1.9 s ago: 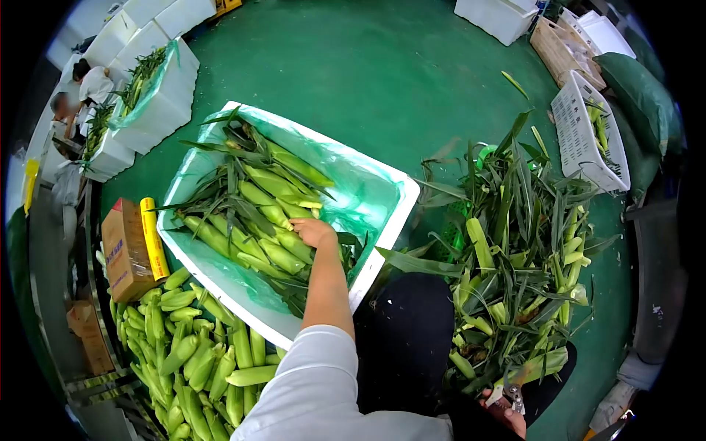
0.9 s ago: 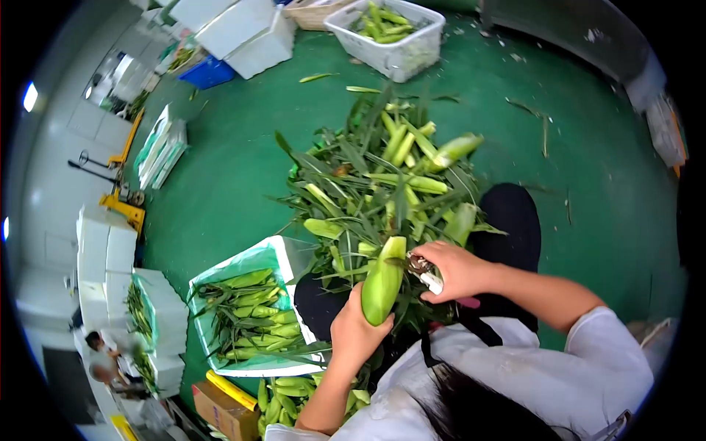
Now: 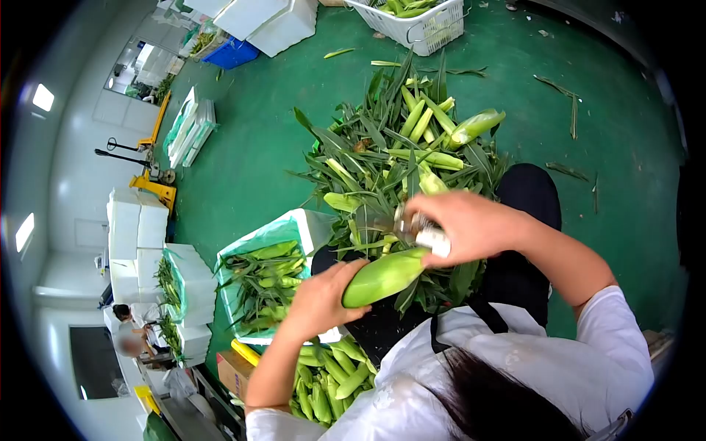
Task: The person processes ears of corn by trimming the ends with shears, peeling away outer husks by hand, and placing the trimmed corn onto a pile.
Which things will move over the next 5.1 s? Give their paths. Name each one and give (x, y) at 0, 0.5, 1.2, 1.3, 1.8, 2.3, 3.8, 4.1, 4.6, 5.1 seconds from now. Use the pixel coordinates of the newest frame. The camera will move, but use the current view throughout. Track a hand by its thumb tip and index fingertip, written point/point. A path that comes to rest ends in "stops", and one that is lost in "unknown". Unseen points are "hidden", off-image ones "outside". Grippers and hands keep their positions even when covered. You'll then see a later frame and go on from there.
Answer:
pruning shears with pink handles: (419, 233) (421, 277) (453, 182) (465, 175) (428, 246) (462, 272) (390, 218) (423, 205) (418, 261) (457, 261)
green ear of corn: (383, 278) (358, 260) (335, 300) (339, 300) (378, 272) (383, 290) hidden hidden hidden hidden
green ear of corn: hidden hidden hidden hidden hidden hidden (296, 292) (275, 305) (376, 288) (388, 289)
left hand: (368, 311)/(366, 263) (350, 246)/(337, 234) (291, 283)/(314, 263) (296, 277)/(317, 260) (382, 248)/(391, 242) (371, 267)/(410, 291) (316, 294)/(313, 282) (268, 301)/(282, 304) (386, 310)/(364, 276) (385, 304)/(398, 273)
right hand: (430, 261)/(414, 220) (419, 294)/(415, 257) (455, 192)/(463, 170) (463, 191)/(472, 164) (427, 279)/(414, 230) (455, 301)/(438, 278) (395, 228)/(387, 206) (412, 225)/(417, 193) (414, 291)/(411, 243) (454, 288)/(458, 277)

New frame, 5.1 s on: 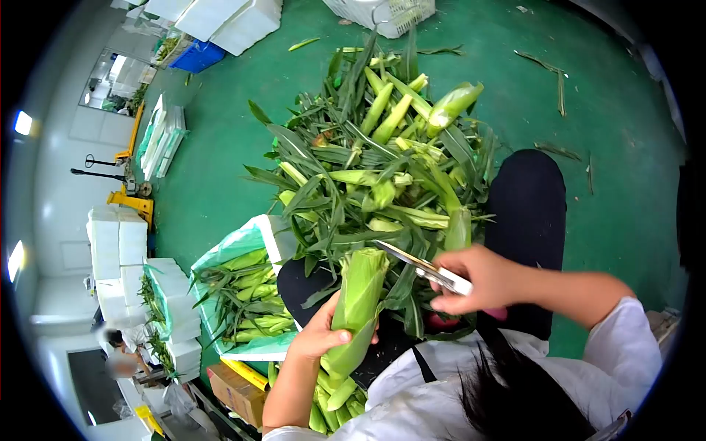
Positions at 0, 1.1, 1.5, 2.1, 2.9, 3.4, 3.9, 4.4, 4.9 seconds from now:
pruning shears with pink handles: (439, 276) (416, 290) (412, 286) (429, 256) (409, 310) (423, 298) (419, 290) (363, 331) (449, 269)
green ear of corn: (355, 312) (308, 283) (326, 260) (305, 327) (271, 384) (234, 380) hidden hidden hidden
green ear of corn: hidden hidden hidden hidden hidden hidden (274, 304) (262, 330) (390, 277)
left hand: (349, 335)/(368, 290) (285, 293)/(287, 256) (269, 266)/(297, 246) (263, 330)/(295, 292) (251, 388)/(262, 363) (235, 389)/(231, 387) (298, 312)/(290, 301) (236, 328)/(269, 301) (406, 303)/(396, 268)
right hand: (437, 311)/(442, 295) (401, 316)/(396, 289) (403, 320)/(407, 307) (433, 249)/(422, 255) (403, 342)/(394, 309) (424, 314)/(413, 307) (415, 325)/(414, 294) (363, 364)/(346, 312) (442, 298)/(435, 243)

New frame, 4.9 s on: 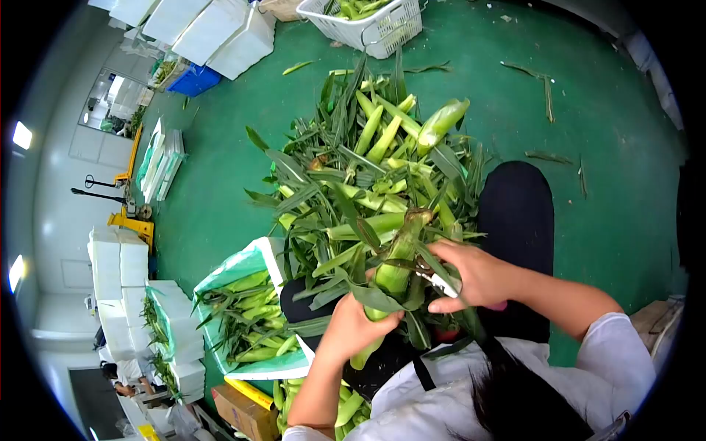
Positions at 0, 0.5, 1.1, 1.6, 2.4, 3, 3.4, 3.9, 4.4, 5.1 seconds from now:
pruning shears with pink handles: (441, 280) (441, 307) (451, 313) (435, 288) (390, 286) (355, 307) (374, 181) (391, 262) (430, 295) (427, 297)
green ear of corn: (386, 291) (379, 312) (370, 239) (355, 280) (346, 296) (314, 323) outside hidden hidden hidden
green ear of corn: hidden hidden hidden hidden hidden hidden hidden hidden (309, 335) (329, 301)
left hand: (402, 315)/(391, 282) (374, 352)/(390, 301) (317, 240)/(335, 219) (310, 272)/(341, 247) (309, 283)/(343, 256) (312, 331)/(317, 304) outside/(283, 439) (263, 352)/(264, 345) (307, 344)/(301, 331) (292, 297)/(333, 265)
right hand: (435, 308)/(427, 256) (443, 344)/(425, 314) (438, 338)/(431, 314) (425, 318)/(421, 295) (380, 320)/(371, 292) (347, 333)/(344, 299) (366, 199)/(358, 170) (380, 281)/(388, 248) (418, 317)/(424, 283) (415, 330)/(409, 277)

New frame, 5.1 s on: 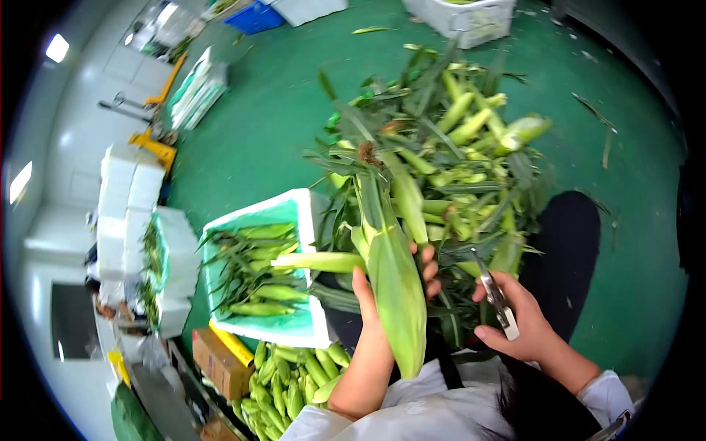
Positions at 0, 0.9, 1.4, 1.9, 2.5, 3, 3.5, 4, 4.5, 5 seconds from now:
pruning shears with pink handles: (499, 304) (513, 290) (520, 322) (494, 248) (477, 299) (512, 229) (500, 271) (512, 279) (516, 285) (548, 283)
green ear of corn: (395, 284) (447, 319) (436, 258) (421, 233) (395, 280) (395, 303) (421, 308) (434, 316) (468, 320) (473, 309)
left hand: (352, 269)/(409, 244) (436, 323)/(475, 310) (414, 242)/(416, 222) (378, 243)/(394, 213) (343, 265)/(376, 248) (359, 293)/(408, 267) (430, 337)/(429, 291) (431, 334)/(439, 288) (470, 332)/(468, 287) (439, 330)/(486, 290)
right hand: (477, 335)/(485, 279) (503, 324)/(494, 295) (506, 355)/(498, 317) (473, 273)/(484, 239) (465, 325)/(471, 274) (507, 243)/(521, 209) (477, 318)/(477, 278) (491, 312)/(491, 296) (502, 327)/(498, 305) (522, 329)/(505, 290)

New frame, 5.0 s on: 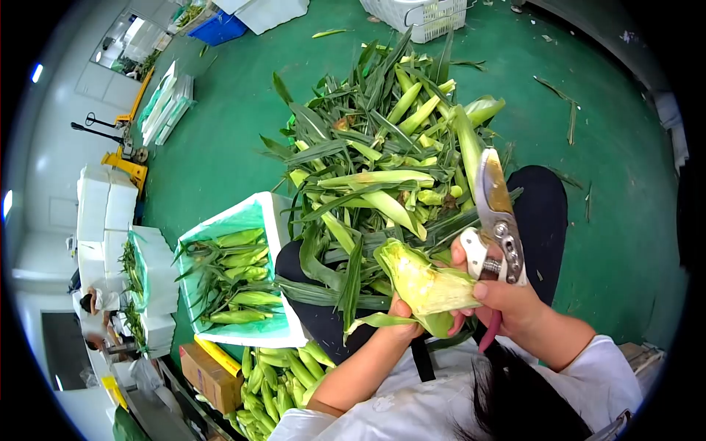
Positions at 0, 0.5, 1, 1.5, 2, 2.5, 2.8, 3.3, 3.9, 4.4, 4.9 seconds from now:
pruning shears with pink handles: (496, 245) (544, 191) (652, 185) (338, 360) (353, 184) (395, 194) (378, 196) (505, 284) (451, 264) (459, 300) (411, 273)
green ear of corn: (425, 282) (477, 211) (605, 148) (275, 425) hidden hidden hidden hidden hidden hidden hidden
green ear of corn: hidden hidden hidden (242, 308) (242, 308) (259, 293) (239, 292) (355, 248) (383, 291) (326, 245) (318, 278)
left hand: (395, 307)/(444, 266) (368, 305)/(400, 325) (438, 268)/(333, 161) (248, 426)/(263, 414) (225, 358)/(217, 353) (256, 286)/(260, 296) (234, 287)/(243, 281) (383, 277)/(339, 238) (387, 330)/(373, 264) (332, 257)/(326, 218) (318, 298)/(285, 252)
right hand: (472, 293)/(453, 258) (538, 205)/(514, 171) (649, 196)/(641, 145) (353, 361)/(327, 341) (357, 189)/(346, 161) (393, 199)/(396, 175) (377, 205)/(373, 169) (467, 330)/(464, 251) (445, 296)/(434, 262) (446, 335)/(427, 298) (402, 292)/(388, 286)

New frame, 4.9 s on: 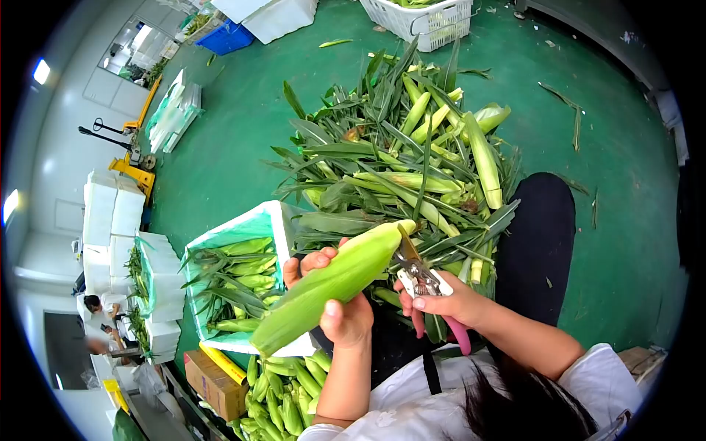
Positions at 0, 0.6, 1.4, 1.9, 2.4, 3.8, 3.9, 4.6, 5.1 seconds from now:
pruning shears with pink handles: (421, 280) (420, 283) (471, 275) (444, 265) (441, 295) (468, 277) (476, 280) (450, 311) (433, 335)
green ear of corn: (331, 284) (319, 270) (326, 293) outside hidden hidden hidden hidden hidden
green ear of corn: (237, 325) (237, 325) (237, 325) (237, 325) (242, 323) (397, 315) (394, 317) (339, 281) (345, 290)
left hand: (330, 304)/(296, 259) (305, 265)/(319, 245) (300, 274)/(336, 245) outside (232, 308)/(228, 319) (413, 329)/(398, 289) (411, 327)/(400, 287) (323, 288)/(316, 255) (298, 264)/(336, 252)
right hand: (413, 299)/(398, 293) (408, 309)/(403, 263) (444, 302)/(441, 270) (446, 279)/(436, 273) (442, 306)/(448, 290) (463, 295)/(463, 263) (472, 309)/(472, 291) (445, 337)/(425, 316) (448, 369)/(427, 361)

